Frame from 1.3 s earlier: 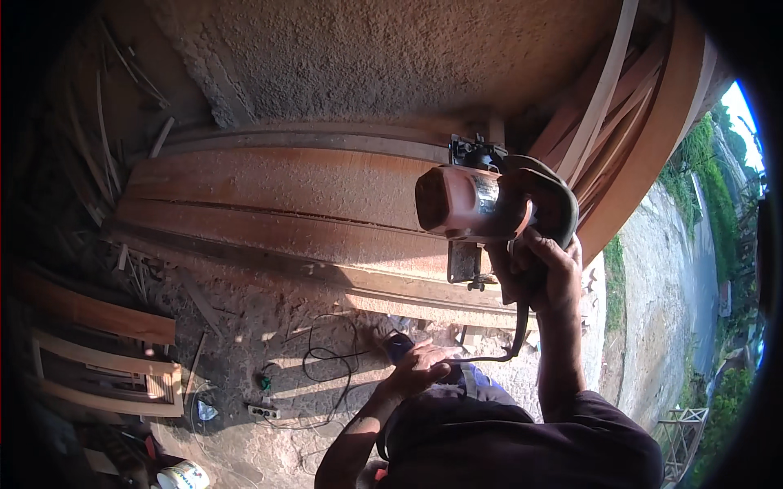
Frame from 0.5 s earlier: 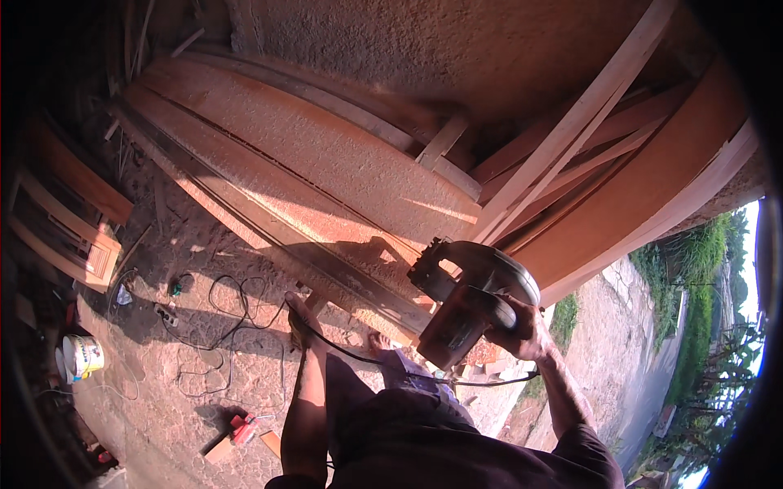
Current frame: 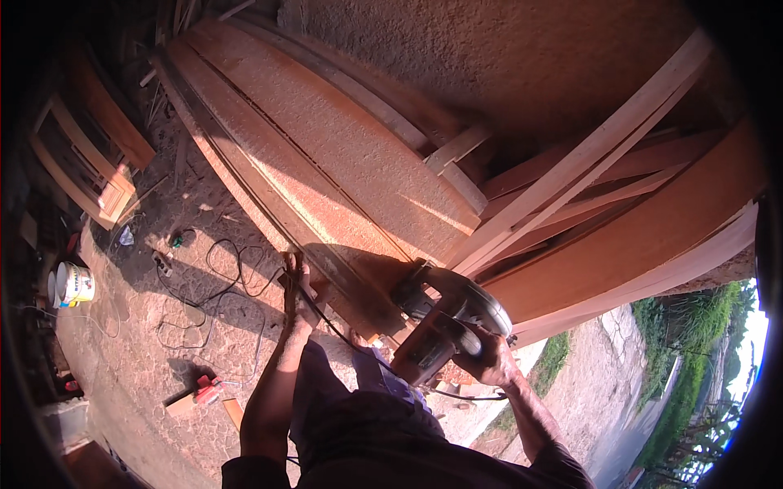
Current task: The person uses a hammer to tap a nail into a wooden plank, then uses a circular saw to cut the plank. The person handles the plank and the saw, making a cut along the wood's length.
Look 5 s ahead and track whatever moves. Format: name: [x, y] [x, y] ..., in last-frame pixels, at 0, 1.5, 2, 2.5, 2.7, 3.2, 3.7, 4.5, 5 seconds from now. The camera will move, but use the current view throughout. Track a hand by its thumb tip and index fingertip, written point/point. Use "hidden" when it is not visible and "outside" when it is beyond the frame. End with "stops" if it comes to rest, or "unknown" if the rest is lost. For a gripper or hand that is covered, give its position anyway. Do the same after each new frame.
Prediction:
circular saw: [447, 324] [428, 312] [409, 293] [373, 262] [359, 250] [330, 218] [303, 187] [260, 140] [238, 115]
left hand: [326, 283]/[302, 257] [337, 291]/[303, 255] [330, 291]/[303, 256] [296, 271]/[281, 248] [281, 256]/[267, 232] [266, 234]/[258, 214] [253, 222]/[239, 199] [223, 197]/[214, 175] [209, 176]/[200, 156]
right hand: [457, 357]/[457, 321] [442, 359]/[438, 333] [420, 335]/[416, 307] [385, 292]/[378, 266] [370, 277]/[362, 254] [337, 247]/[334, 222] [305, 213]/[303, 188] [257, 158]/[258, 146] [235, 133]/[239, 122]

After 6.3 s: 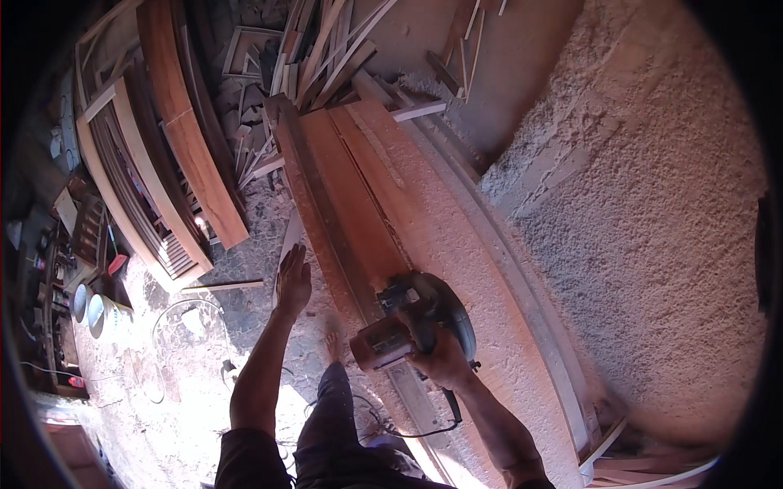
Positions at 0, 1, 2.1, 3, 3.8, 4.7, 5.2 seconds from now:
circular saw: [414, 320] [373, 245] [343, 185] [327, 151] [313, 122] [306, 108] [275, 113]
left hand: [306, 265]/[303, 247] [320, 264]/[324, 237] [324, 272]/[329, 247] [318, 212]/[309, 196] [317, 213]/[310, 191] [313, 220]/[310, 198] [276, 259]/[265, 250]
right hand: [411, 354]/[417, 333] [369, 277]/[376, 259] [339, 206]/[345, 193] [320, 163]/[324, 153] [303, 126]/[306, 121] [296, 107]/[300, 104] [260, 134]/[274, 114]

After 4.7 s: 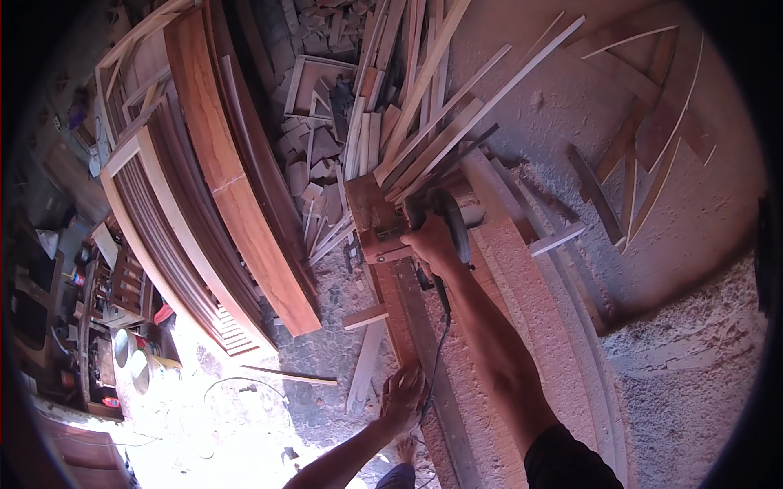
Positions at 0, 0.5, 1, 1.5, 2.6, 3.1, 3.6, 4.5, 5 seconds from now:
circular saw: [416, 230] [391, 293] [310, 451] [289, 453] [311, 422] [317, 422] stops
thin wood offcut strip: hidden hidden hidden hidden hidden hidden [530, 472] outside outside
left hand: [423, 395]/[422, 370] [369, 416]/[355, 401] outside outside outside outside outside/[376, 474] [499, 468]/[501, 449] [525, 471]/[518, 453]
right hand: [405, 236]/[412, 231] [372, 349]/[391, 308] [325, 466]/[328, 431] [303, 456]/[285, 437] [336, 444]/[334, 439] [333, 465]/[334, 460] outside/[415, 479] outside outside

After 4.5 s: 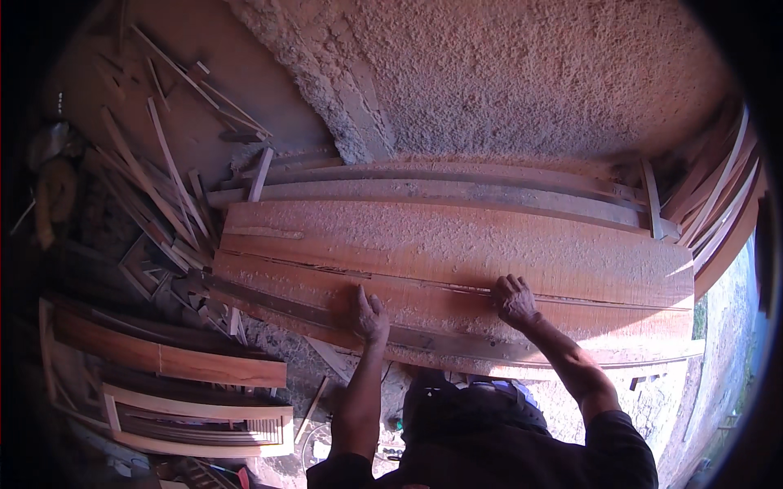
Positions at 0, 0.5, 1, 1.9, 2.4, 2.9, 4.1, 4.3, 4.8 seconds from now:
long dark wooden straightedge: [410, 340] [410, 340] [410, 340] [410, 340] [410, 340] hidden [532, 339] [524, 341] [500, 347]
thin wood offcut strip: [434, 284] [407, 249] [415, 194] [291, 135] outside [490, 232] [720, 376] [690, 405] hidden
left hand: [373, 295]/[357, 285] [357, 277]/[319, 276] [253, 215]/[247, 211] [219, 195]/[215, 192] [262, 188]/[258, 178] [522, 335]/[564, 298] [535, 362]/[543, 335] [539, 363]/[544, 336] [546, 365]/[551, 338]
right hand: [495, 301]/[496, 294] [522, 286]/[522, 281] [472, 238]/[444, 199] [325, 245]/[282, 188] [633, 299]/[658, 238] [472, 323]/[528, 251] [697, 414]/[717, 404] [663, 376]/[679, 358] [579, 368]/[587, 339]

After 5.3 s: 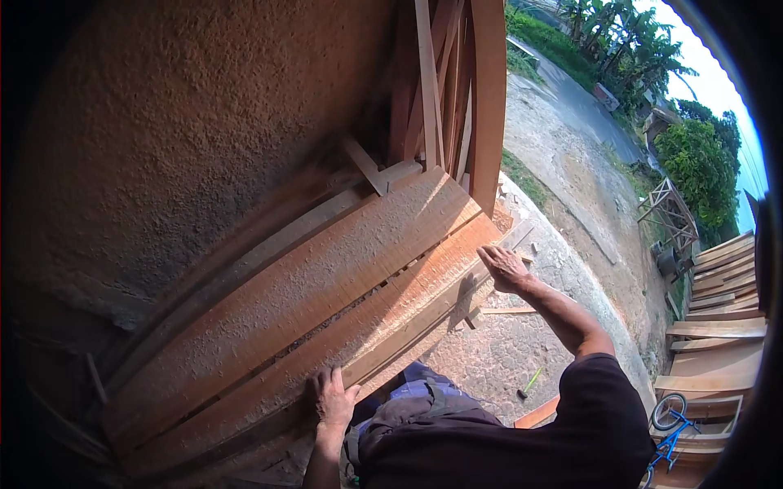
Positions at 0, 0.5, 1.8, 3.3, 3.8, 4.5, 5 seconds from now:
long dark wooden straightedge: [373, 361] [312, 406] [316, 399] [293, 397] [247, 383] [218, 335] [290, 246]
left hand: [360, 388]/[340, 369] [359, 386]/[342, 369] [364, 384]/[338, 359] [330, 373]/[319, 351] [292, 364]/[274, 329] [243, 332]/[240, 312] [224, 305]/[197, 282]
right hand: [494, 274]/[478, 251] [508, 243]/[491, 226] [499, 234]/[493, 239] [544, 188]/[526, 176] [521, 184]/[504, 166] [498, 228]/[480, 193] [429, 189]/[420, 160]

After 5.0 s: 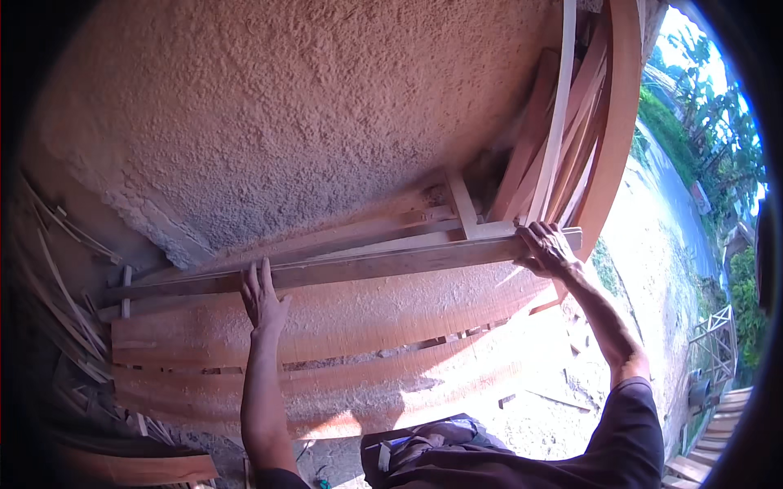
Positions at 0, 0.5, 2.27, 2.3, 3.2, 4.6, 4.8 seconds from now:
long dark wooden straightedge: [367, 267] [321, 250] [233, 274] [233, 274] [233, 274] [258, 264] [239, 275]
wide reddish wooden plank: [361, 315] [326, 322] [269, 377] [275, 380] [297, 399] [296, 407] [279, 404]
left hand: [282, 295]/[265, 265] [313, 375]/[286, 355] [234, 372]/[220, 380] [238, 376]/[222, 381] [278, 427]/[280, 426] [248, 417]/[220, 427] [232, 390]/[210, 392]
right hand: [519, 264]/[521, 234] [485, 235]/[480, 209] [406, 375]/[416, 367] [408, 379]/[416, 371] [427, 414]/[420, 404] [355, 264]/[351, 238] [361, 262]/[355, 245]

